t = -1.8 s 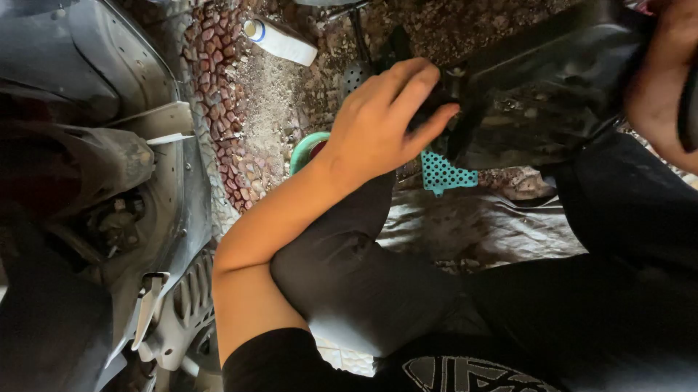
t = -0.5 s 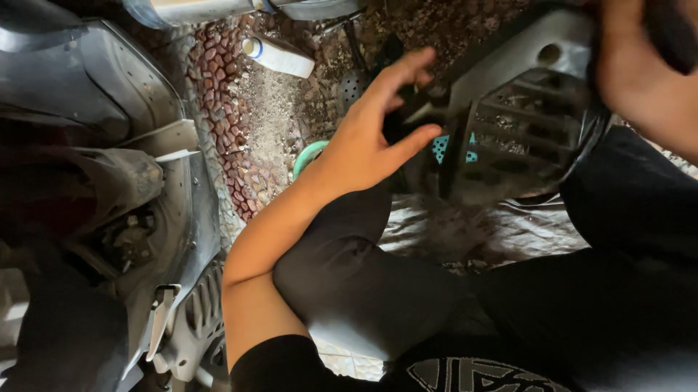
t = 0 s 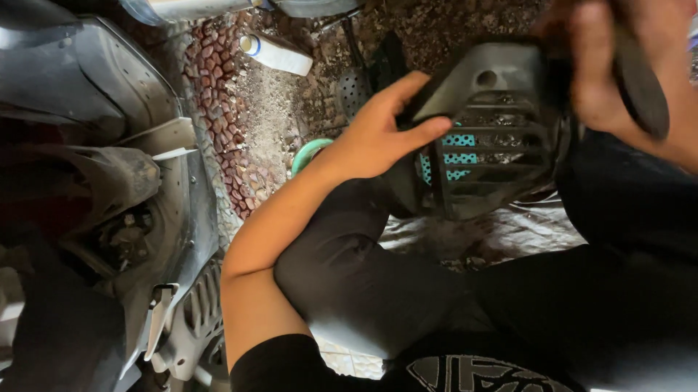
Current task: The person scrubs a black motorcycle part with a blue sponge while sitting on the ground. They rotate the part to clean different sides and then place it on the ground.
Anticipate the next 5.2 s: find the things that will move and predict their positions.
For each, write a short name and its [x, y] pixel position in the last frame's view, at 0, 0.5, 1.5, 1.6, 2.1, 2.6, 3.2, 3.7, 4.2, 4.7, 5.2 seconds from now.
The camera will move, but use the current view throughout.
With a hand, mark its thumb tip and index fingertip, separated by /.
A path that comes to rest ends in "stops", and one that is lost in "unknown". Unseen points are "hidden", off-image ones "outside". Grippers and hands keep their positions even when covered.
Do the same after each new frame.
black slotted motorcycle cover: [485, 131] [504, 121] [483, 106] [481, 96] [473, 72] [492, 70] [497, 105] [478, 93] [463, 94] [459, 90] [461, 99]
dark-handled cleaning brush: hidden [662, 170] [599, 55] [580, 69] [512, 180] [503, 218] [497, 236] [566, 226] [625, 103] [587, 72] [610, 56]
left hand: [446, 128]/[447, 98] [432, 148]/[435, 109] [410, 80]/[424, 62] [418, 90]/[423, 61] [431, 100]/[419, 60] [444, 132]/[484, 111] [460, 156]/[475, 143] [443, 127]/[449, 115] [432, 112]/[438, 106] [466, 125]/[474, 80] [438, 106]/[442, 101]

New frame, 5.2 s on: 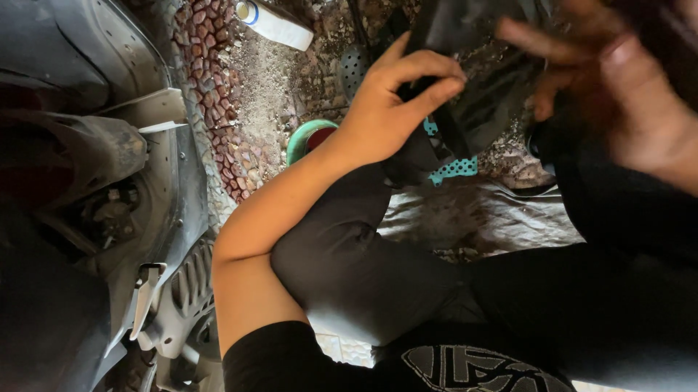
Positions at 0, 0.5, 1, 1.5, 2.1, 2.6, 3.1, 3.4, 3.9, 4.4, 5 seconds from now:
black slotted motorcycle cover: [480, 82] [470, 69] [475, 66] [493, 88] [491, 77] [487, 77] [486, 79] [484, 87] [475, 100] [479, 74] [470, 64]
dark-handled cleaning brush: [660, 38] [644, 51] [660, 28] [676, 50] [643, 24] [622, 40] [604, 51] [591, 57] [571, 60] [647, 61] [534, 117]
left hand: [452, 90]/[456, 84] [462, 89]/[461, 48] [423, 53]/[403, 4] [427, 76]/[414, 14] [428, 69]/outside [428, 63]/outside [432, 58]/outside [440, 64]/[406, 7] [443, 67]/[420, 28] [416, 50]/[401, 6] [423, 54]/[420, 22]
right hand: [620, 56]/outside [600, 60]/outside [598, 13]/[556, 18] [595, 41]/[592, 38] [593, 54]/[610, 29] [582, 67]/[610, 31] [558, 73]/[584, 33] [546, 68]/[576, 33] [525, 70]/[566, 28] [560, 63]/[563, 53] [505, 123]/[489, 91]

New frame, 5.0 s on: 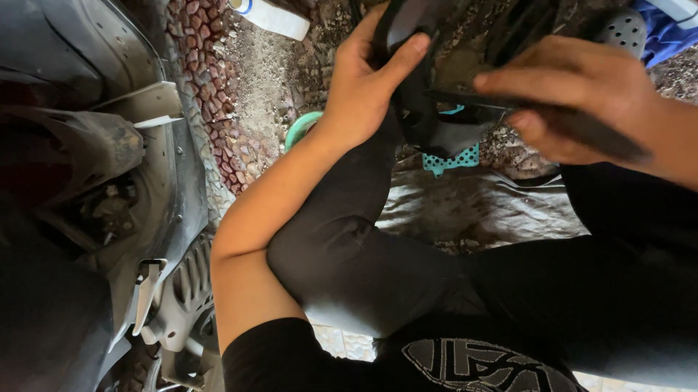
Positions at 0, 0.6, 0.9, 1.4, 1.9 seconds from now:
black slotted motorcycle cover: [469, 54] [472, 56] [466, 62] [469, 76] [491, 61]
dark-handled cleaning brush: [534, 109] [521, 112] [536, 101] [561, 124] [518, 130]
left hand: [420, 46]/[416, 12] [424, 56]/[429, 29] [421, 55]/[428, 25] [406, 41]/[418, 35] [411, 60]/[422, 30]
right hand: [505, 116]/[488, 83] [496, 110]/[477, 84] [507, 98]/[492, 66] [526, 110]/[515, 76] [488, 126]/[475, 98]

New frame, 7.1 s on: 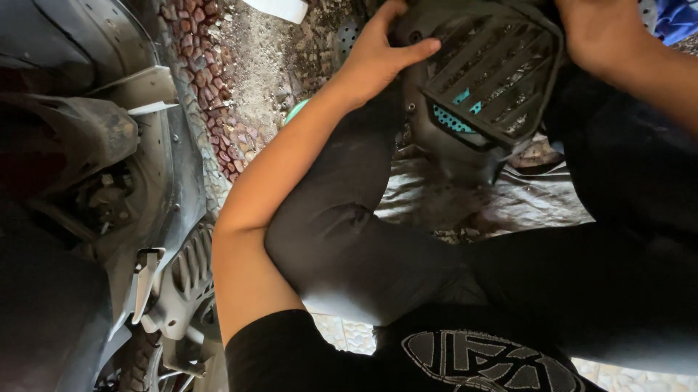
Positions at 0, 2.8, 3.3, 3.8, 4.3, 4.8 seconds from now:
black slotted motorcycle cover: [485, 76] [497, 84] [470, 79] [459, 109] [457, 105] [450, 99]
dark-handled cleaning brush: hidden hidden hidden [513, 115] [493, 86] [474, 92]
left hand: [433, 47]/[415, 6] [432, 80]/[435, 32] [449, 112]/[440, 54] [407, 48]/[422, 41] [396, 43]/[410, 37] [397, 36]/[414, 31]

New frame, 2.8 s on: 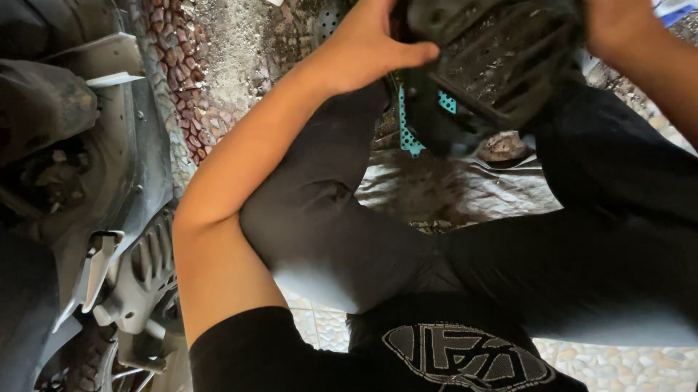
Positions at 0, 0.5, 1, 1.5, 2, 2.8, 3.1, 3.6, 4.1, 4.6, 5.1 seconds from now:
black slotted motorcycle cover: [496, 60] [482, 42] [467, 76] [463, 73] [456, 66] [470, 35] [483, 15] [481, 6] outside [499, 44] [489, 48]
dark-handled cleaning brush: hidden hidden [526, 79] [508, 48] [494, 49] [494, 25] [502, 18] [513, 9] [503, 34] outside outside
left hand: [432, 52]/[436, 2] [457, 78]/[453, 14] [418, 5]/[432, 1] [405, 1]/outside outside outside outside outside outside outside [439, 8]/outside

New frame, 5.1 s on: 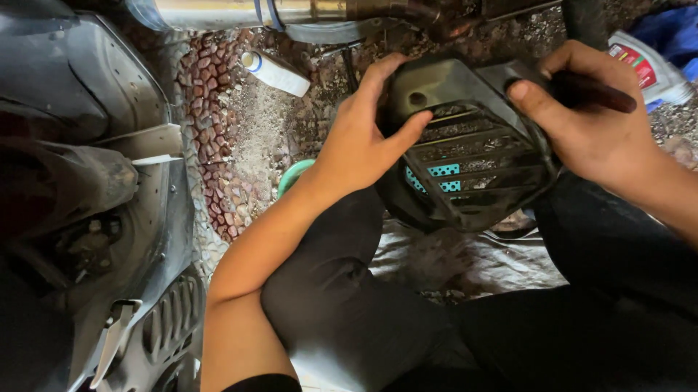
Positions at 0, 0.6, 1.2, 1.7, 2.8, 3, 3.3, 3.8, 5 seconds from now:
black slotted motorcycle cover: [469, 147] [472, 148] [467, 141] [468, 139] [473, 136] [474, 137] [489, 144] [492, 146] [483, 124]
dark-handled cleaning brush: [583, 89] [580, 103] [581, 100] [577, 100] [611, 93] [625, 106] [640, 88] [629, 86] [619, 112]
left hand: [427, 119]/[404, 57] [439, 125]/[397, 73] [449, 140]/[472, 105] [441, 136]/[464, 104] [435, 130]/[415, 102] [433, 129]/[383, 63] [448, 160]/[437, 85] [431, 161]/[407, 80] [473, 151]/[487, 107]
right hand: [517, 93]/[540, 93] [512, 110]/[538, 100] [523, 85]/[551, 102] [520, 89]/[545, 103] [556, 90]/[572, 104] [564, 92]/[579, 101] [590, 86]/[589, 97] [587, 86]/[583, 93] [562, 94]/[575, 109]

